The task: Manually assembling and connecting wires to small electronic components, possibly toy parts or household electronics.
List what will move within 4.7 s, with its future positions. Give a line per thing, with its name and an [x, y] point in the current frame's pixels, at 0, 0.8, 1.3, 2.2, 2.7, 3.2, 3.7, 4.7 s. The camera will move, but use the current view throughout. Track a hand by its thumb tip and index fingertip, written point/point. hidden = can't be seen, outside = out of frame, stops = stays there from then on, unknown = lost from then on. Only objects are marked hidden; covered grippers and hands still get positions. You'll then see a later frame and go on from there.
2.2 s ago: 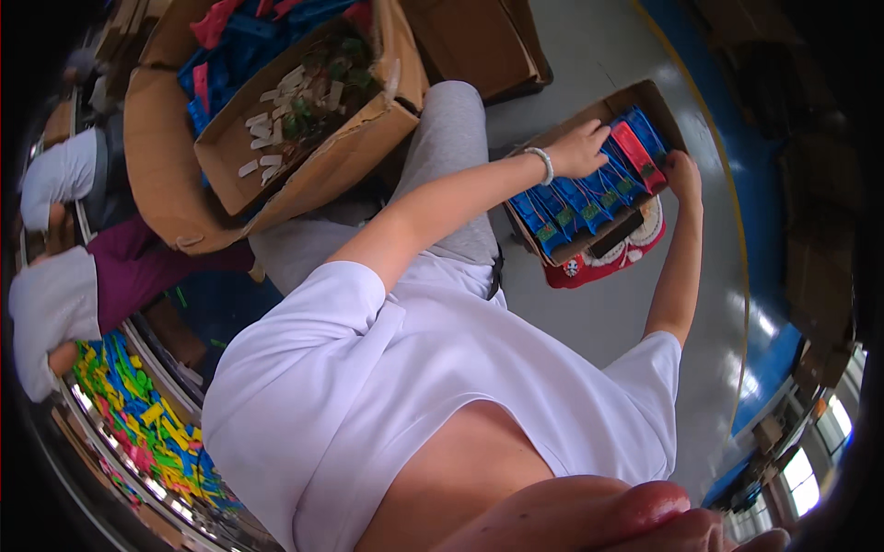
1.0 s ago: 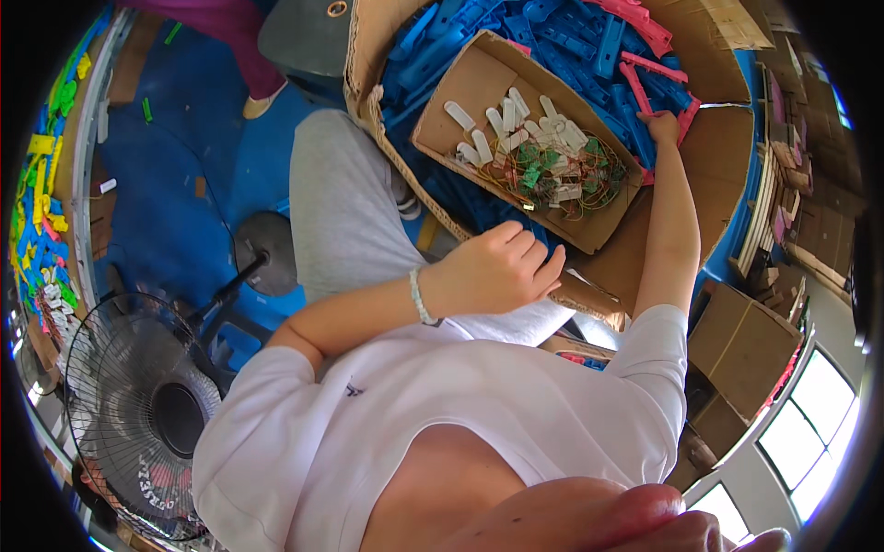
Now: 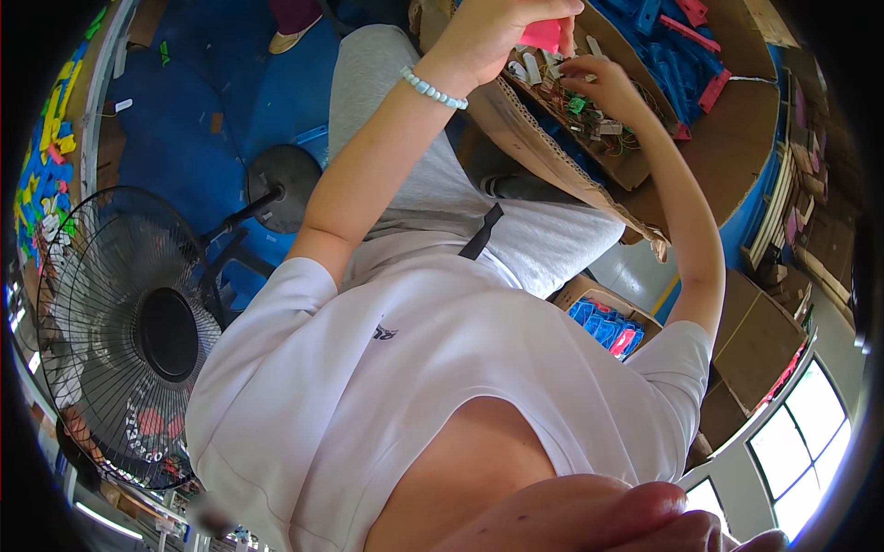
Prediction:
pink plastic casing: [546, 30] outside [679, 39] [704, 32] [717, 93] [728, 103] [726, 105] [701, 56]
green circuit board with wires: [576, 102] [647, 40] [701, 87] [713, 106] [700, 100] [701, 110] [701, 111] [700, 55]
left hand: outside [641, 28]/outside [705, 80]/[702, 40] [707, 90]/[708, 46] [709, 65]/[727, 57] [714, 84]/[731, 70] [705, 96]/[730, 75] [710, 45]/[723, 8]
right hand: [567, 77]/[563, 65] [660, 42]/[652, 34] [717, 95]/[709, 79] [727, 124]/[726, 115] [722, 116]/[720, 100] [721, 124]/[718, 109] [721, 125]/[731, 114] [630, 119]/[631, 96]

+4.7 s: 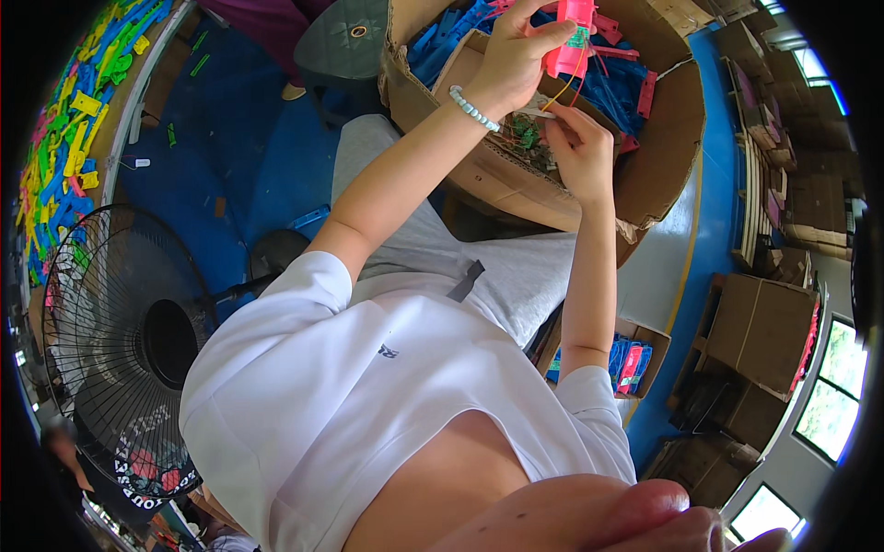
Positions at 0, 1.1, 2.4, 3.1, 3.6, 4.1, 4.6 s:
pink plastic casing: [570, 36] [599, 109] [619, 134] [637, 287] [657, 371] [644, 364] [648, 367]
green circuit board with wires: [576, 39] [576, 136] [583, 154] hidden hidden [640, 374] [643, 381]
left hand: [570, 23]/outside [590, 104]/[604, 91] [599, 127]/[599, 110] [633, 288]/[651, 275] [577, 297]/[584, 292] [571, 195]/[589, 197] [601, 82]/[610, 81]
right hand: [551, 118]/[546, 100] [652, 89]/[647, 65] [629, 133]/[628, 111] [626, 298]/[644, 284] [645, 380]/[654, 385] [636, 380]/[643, 380] [642, 390]/[643, 391]

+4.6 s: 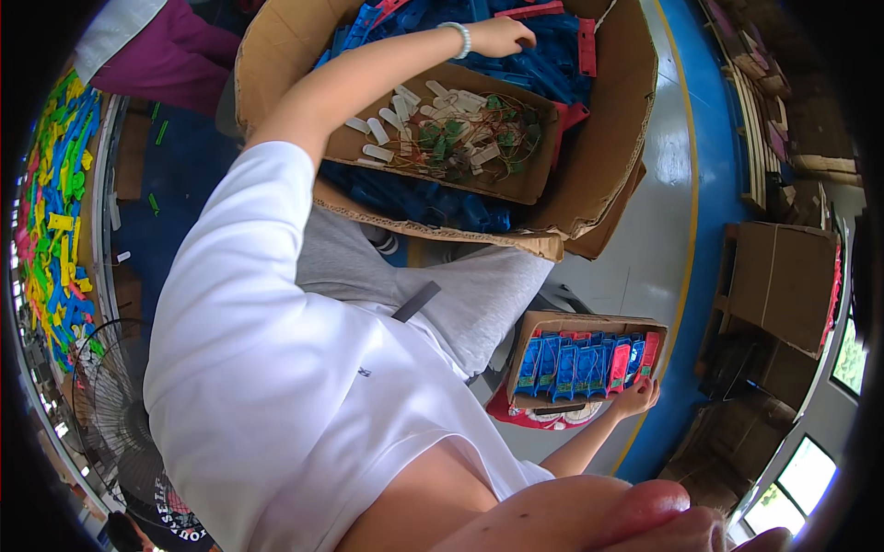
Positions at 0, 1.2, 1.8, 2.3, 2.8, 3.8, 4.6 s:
blue plastic casing: hidden hidden [405, 76] [362, 56] [338, 67] [411, 75] [404, 88]
green circuit board with wires: hidden [436, 148] [445, 108] [429, 107] [411, 109] [407, 100] [407, 112]
left hand: [518, 50]/[530, 45] [395, 36]/[395, 26] [396, 115]/[392, 60] [407, 117]/[400, 71] [388, 105]/[379, 64] [381, 70]/[387, 39] [384, 96]/[389, 55]
right hand: [644, 381]/[647, 380] [435, 161]/[433, 151] [457, 99]/[452, 80] [464, 103]/[458, 94] [437, 111]/[434, 102] [429, 96]/[434, 87] [431, 101]/[448, 81]

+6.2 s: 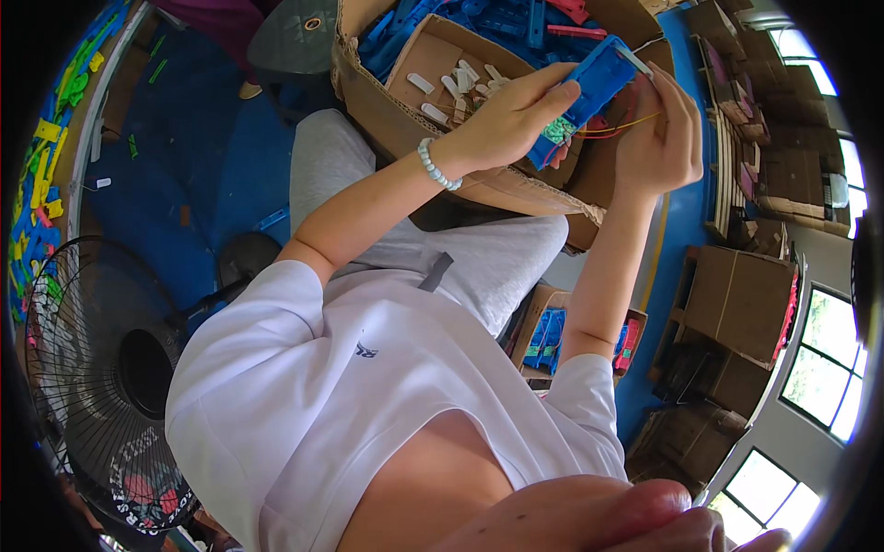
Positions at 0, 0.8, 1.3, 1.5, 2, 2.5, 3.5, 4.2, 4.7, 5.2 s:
blue plastic casing: [580, 99] [582, 120] [582, 95] [589, 98] [593, 110] [600, 107] [571, 140] [588, 134] [569, 108] [607, 165]
green circuit board with wires: [557, 131] [553, 141] [548, 126] [551, 130] [553, 141] [553, 152] [552, 175] [552, 142] [551, 122] [583, 169]
left hand: [573, 84]/[591, 79] [569, 88]/[591, 123] [564, 87]/[561, 71] [568, 97]/[562, 70] [573, 113]/[589, 83] [594, 105]/[618, 83] [574, 92]/[602, 85] [586, 124]/[615, 110] [564, 79]/[577, 70] [601, 148]/[608, 112]
right hand: [648, 73]/[657, 68] [622, 81]/[628, 61] [598, 101]/[601, 77] [594, 90]/[595, 74] [595, 99]/[598, 88] [595, 112]/[611, 87] [586, 129]/[592, 112] [558, 137]/[571, 113] [600, 106]/[603, 81] [576, 180]/[589, 172]

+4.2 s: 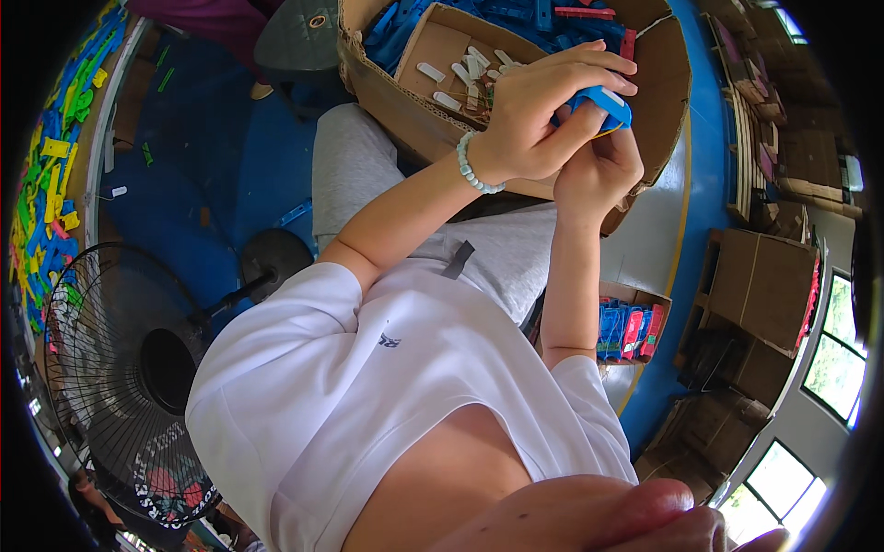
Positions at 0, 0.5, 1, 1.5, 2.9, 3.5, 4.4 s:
blue plastic casing: [598, 110] [579, 85] [623, 143] [656, 313] [626, 328] hidden hidden
green circuit board with wires: [566, 122] [564, 102] [600, 148] [633, 327] hidden hidden hidden
left hand: [598, 100]/[626, 85] [573, 57]/[586, 48] [616, 126]/[621, 89] [607, 245]/[626, 230] [506, 118]/[481, 109] [485, 107]/[504, 88] [525, 5]/outside
right hand: [571, 117]/[582, 92] [613, 83]/[613, 58] [593, 160]/[606, 151] [628, 323]/[645, 326] [705, 171]/[706, 171] [615, 98]/[625, 84] [599, 10]/[601, 6]

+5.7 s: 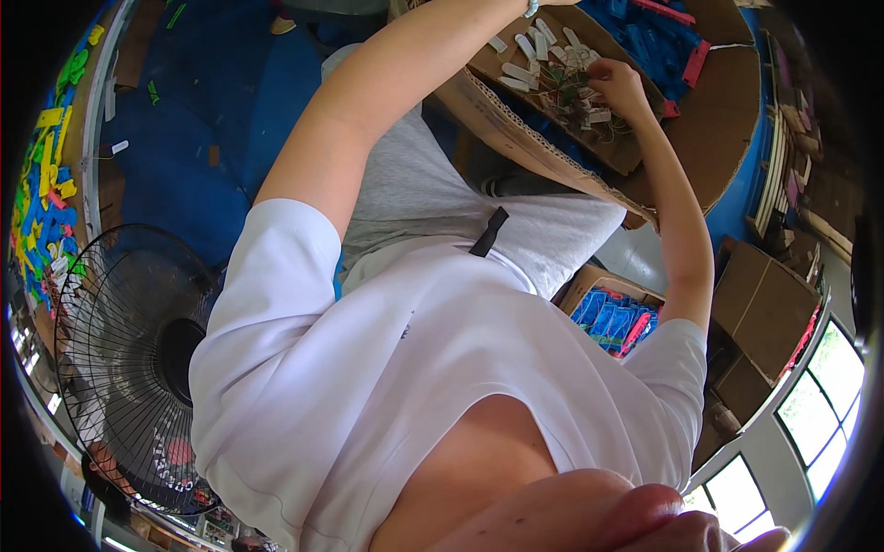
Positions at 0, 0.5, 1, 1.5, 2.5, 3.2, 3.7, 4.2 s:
green circuit board with wires: [580, 79] [588, 89] [611, 56] outside outside [640, 1] outside outside
left hand: outside outside [616, 11]/outside outside outside outside outside outside
right hand: [590, 85]/[591, 82] [592, 102]/[598, 91] [617, 58]/[617, 50] [651, 6]/outside [653, 7]/[650, 1] [659, 8]/[662, 3] [670, 13]/outside [619, 29]/[612, 23]

